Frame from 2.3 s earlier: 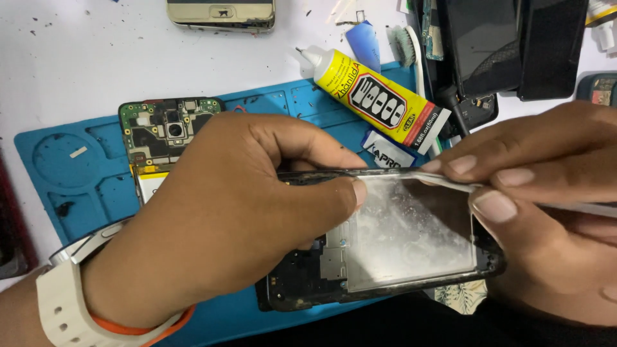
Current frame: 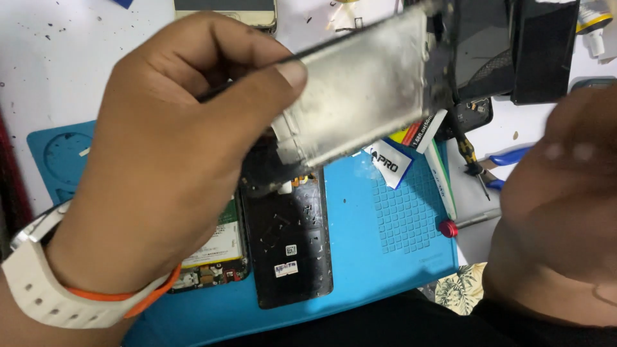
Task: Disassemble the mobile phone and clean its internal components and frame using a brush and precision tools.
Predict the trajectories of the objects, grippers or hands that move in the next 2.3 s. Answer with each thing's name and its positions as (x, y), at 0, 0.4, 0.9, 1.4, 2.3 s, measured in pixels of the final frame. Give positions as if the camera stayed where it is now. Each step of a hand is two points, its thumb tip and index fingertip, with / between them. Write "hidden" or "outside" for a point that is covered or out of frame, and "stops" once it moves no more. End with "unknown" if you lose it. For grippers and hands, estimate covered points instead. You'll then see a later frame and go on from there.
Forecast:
black phone frame with silver plate: (337, 96) (318, 76) (328, 72) (404, 91) (460, 160)
curved metal tweezers: hidden (398, 194) (405, 195) (441, 199) (455, 228)
left hand: (295, 72)/(286, 69) (265, 49)/(263, 51) (282, 85)/(269, 37) (271, 112)/(260, 77) (242, 138)/(239, 125)
right hand: (614, 195)/(585, 157) (377, 158)/(361, 150) (424, 173)/(392, 155) (393, 134)/(383, 129) (408, 165)/(408, 145)

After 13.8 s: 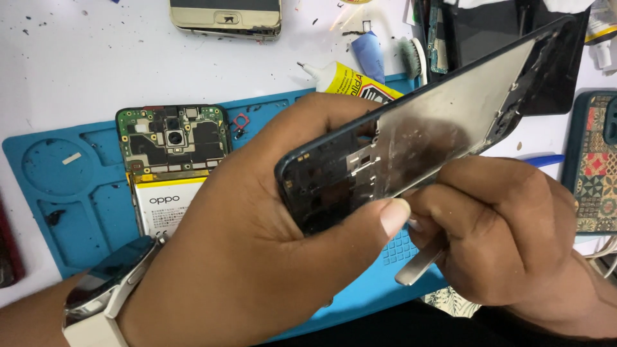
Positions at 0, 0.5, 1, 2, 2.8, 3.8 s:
black phone frame with silver plate: hidden hidden hidden (404, 131) (402, 142) (416, 130)
curved metal tweezers: (432, 253) (431, 253) (422, 260) (432, 259) (404, 250) (423, 257)
right hand: (438, 192)/(420, 193) (435, 189)/(423, 188) (431, 210)/(402, 192) (407, 232)/(399, 188) (412, 201)/(388, 185) (426, 218)/(386, 188)

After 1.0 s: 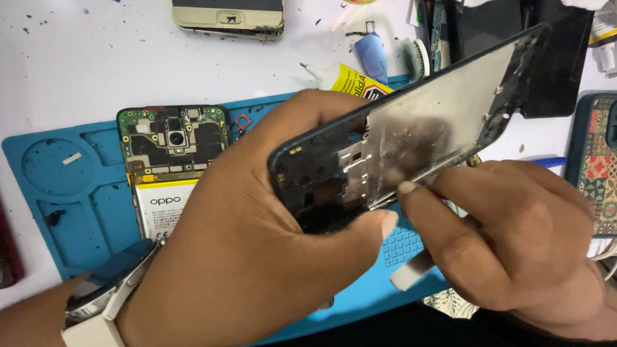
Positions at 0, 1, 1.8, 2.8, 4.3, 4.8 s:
black phone frame with silver plate: hidden (408, 131) (407, 142) (422, 130) (409, 131) (411, 134)
curved metal tweezers: (424, 260) (435, 260) (407, 250) (425, 258) (504, 237) (492, 230)
right hand: (433, 210)/(405, 192) (410, 233)/(402, 189) (415, 201)/(391, 186) (429, 218)/(389, 188) (432, 211)/(436, 205) (418, 204)/(435, 199)

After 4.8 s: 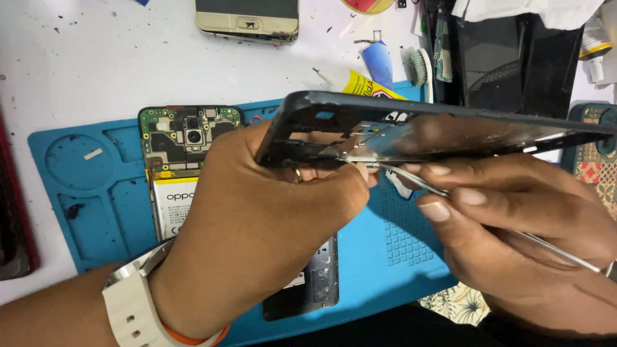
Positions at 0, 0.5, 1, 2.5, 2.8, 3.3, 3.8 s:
black phone frame with silver plate: (429, 133) (425, 128) (432, 135) (429, 119) (424, 118) (441, 160) (444, 168)
curved metal tweezers: (501, 226) (506, 223) (507, 221) (515, 221) (507, 219) (504, 234) (502, 242)
left hand: (363, 176)/(332, 197) (366, 177)/(354, 187) (367, 181)/(339, 201) (370, 173)/(327, 208) (365, 173)/(340, 189) (372, 185)/(382, 175) (373, 197)/(394, 178)
right hand: (430, 201)/(447, 196) (440, 204)/(465, 190) (442, 203)/(465, 192) (466, 210)/(490, 178) (489, 240)/(475, 182) (459, 237)/(464, 201) (441, 240)/(449, 201)

